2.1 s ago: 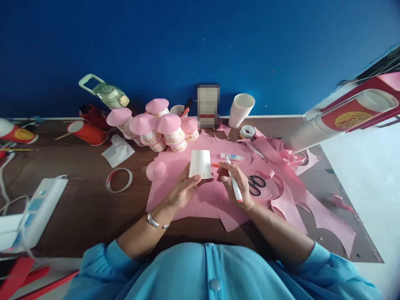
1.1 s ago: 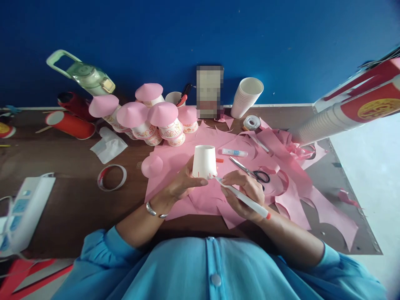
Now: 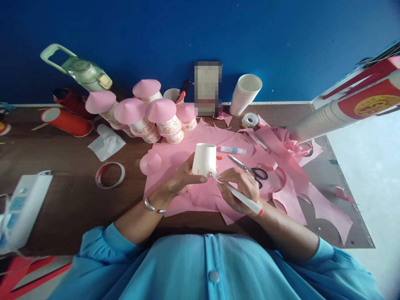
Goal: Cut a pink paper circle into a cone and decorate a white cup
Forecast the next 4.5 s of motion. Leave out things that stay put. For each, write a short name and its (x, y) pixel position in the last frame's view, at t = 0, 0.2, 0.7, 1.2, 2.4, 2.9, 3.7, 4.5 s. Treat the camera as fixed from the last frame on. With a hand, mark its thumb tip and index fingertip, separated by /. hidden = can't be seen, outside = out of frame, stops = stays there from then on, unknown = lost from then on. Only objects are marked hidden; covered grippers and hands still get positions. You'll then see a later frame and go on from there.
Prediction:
white marker with red end: (238, 194) (238, 194) (238, 195) (238, 195) (232, 181) (237, 196) stops
right hand: (220, 183)/(218, 183) (220, 182)/(218, 183) (221, 182)/(218, 183) (221, 182)/(217, 183) (217, 175)/(214, 169) (219, 182)/(220, 185) stops

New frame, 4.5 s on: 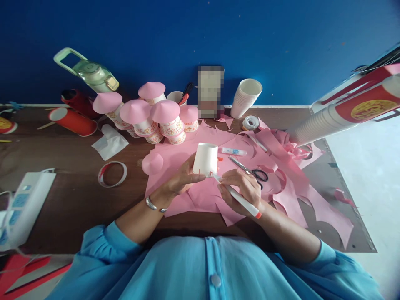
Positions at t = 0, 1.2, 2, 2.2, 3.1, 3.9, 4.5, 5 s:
white marker with red end: (238, 196) (238, 196) (241, 190) (235, 181) (230, 186) (243, 202) stops
left hand: (209, 177)/(214, 156) (210, 177)/(214, 157) (204, 171)/(208, 151) (206, 171)/(210, 156) (209, 182)/(216, 165) (209, 179)/(214, 164) (211, 180)/(217, 163) (211, 181)/(214, 170)
right hand: (221, 182)/(219, 184) (221, 181)/(220, 185) (225, 179)/(221, 176) (222, 173)/(219, 168) (218, 178)/(214, 176) (228, 187)/(222, 182) (224, 184)/(221, 187) (224, 183)/(221, 187)

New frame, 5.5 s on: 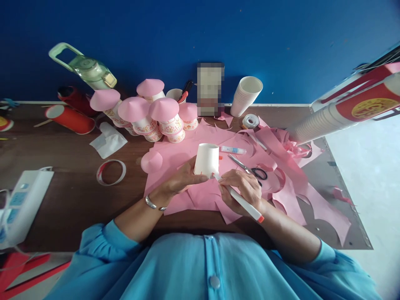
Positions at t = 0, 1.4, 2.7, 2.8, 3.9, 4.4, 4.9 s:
left hand: (211, 181)/(214, 170) (211, 179)/(216, 159) (207, 174)/(212, 155) (206, 172)/(213, 156) (208, 176)/(213, 167) stops
right hand: (223, 183)/(219, 186) (224, 184)/(220, 187) (222, 183)/(224, 179) (224, 182)/(226, 179) (220, 184)/(220, 184) stops

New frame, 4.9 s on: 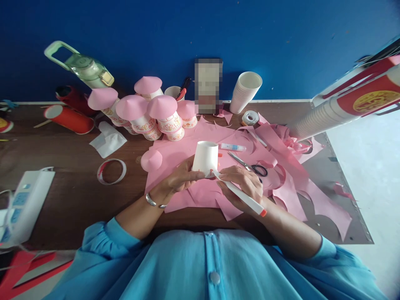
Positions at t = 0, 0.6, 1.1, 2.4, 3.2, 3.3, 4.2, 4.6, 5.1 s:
left hand: (207, 174)/(215, 166) (206, 174)/(213, 162) (206, 170)/(213, 156) (206, 177)/(211, 161) (208, 174)/(213, 164) (210, 174)/(213, 164) (202, 169)/(208, 158) (210, 173)/(214, 160) (210, 175)/(216, 161)

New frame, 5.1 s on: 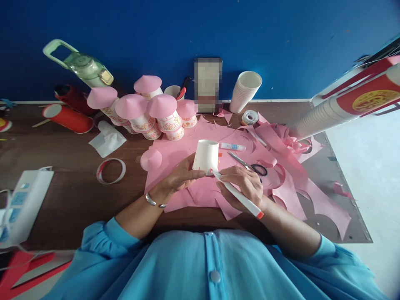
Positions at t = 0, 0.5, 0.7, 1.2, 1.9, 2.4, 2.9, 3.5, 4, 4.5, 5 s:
white paper cup with red marks: (206, 157) (206, 157) (207, 158) (206, 157) (205, 156) (205, 155) (200, 148) (203, 155) stops
white marker with red end: (238, 194) (237, 194) (238, 194) (238, 194) (242, 185) (234, 179) (239, 175) (232, 173) stops
left hand: (209, 174)/(215, 160) (209, 174)/(215, 161) (209, 175)/(215, 159) (209, 174)/(215, 159) (208, 172)/(214, 161) (206, 173)/(213, 162) (195, 159)/(209, 156) (209, 176)/(209, 157) (211, 175)/(204, 153) (209, 173)/(207, 154) (213, 175)/(202, 152)
right hand: (219, 180)/(219, 182) (218, 181)/(217, 182) (219, 181)/(217, 180) (219, 180)/(218, 181) (228, 175)/(222, 172) (220, 172)/(217, 170) (223, 170)/(224, 162) (220, 169)/(217, 164) stops

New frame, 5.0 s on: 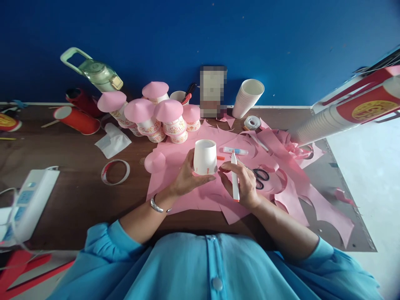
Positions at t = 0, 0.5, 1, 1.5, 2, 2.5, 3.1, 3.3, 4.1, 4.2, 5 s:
white marker with red end: (235, 177) (237, 178) (238, 178) (237, 179) (239, 180) (231, 185) (235, 183) (235, 184) (235, 184) (233, 185) (246, 201)
left hand: (216, 178)/(205, 155) (206, 172)/(209, 159) (206, 166)/(214, 156) (208, 175)/(217, 162) (209, 171)/(217, 160) (212, 179)/(216, 160) (209, 176)/(217, 166) (208, 176)/(214, 167) (210, 178)/(219, 166) (212, 181)/(220, 167) (213, 182)/(216, 161)
right hand: (221, 172)/(220, 167) (222, 173)/(222, 169) (223, 171)/(225, 169) (226, 172)/(223, 170) (226, 173)/(224, 170) (223, 180)/(216, 180) (224, 176)/(220, 174) (224, 177)/(220, 176) (225, 177)/(219, 175) (224, 178)/(217, 176) (230, 187)/(229, 188)

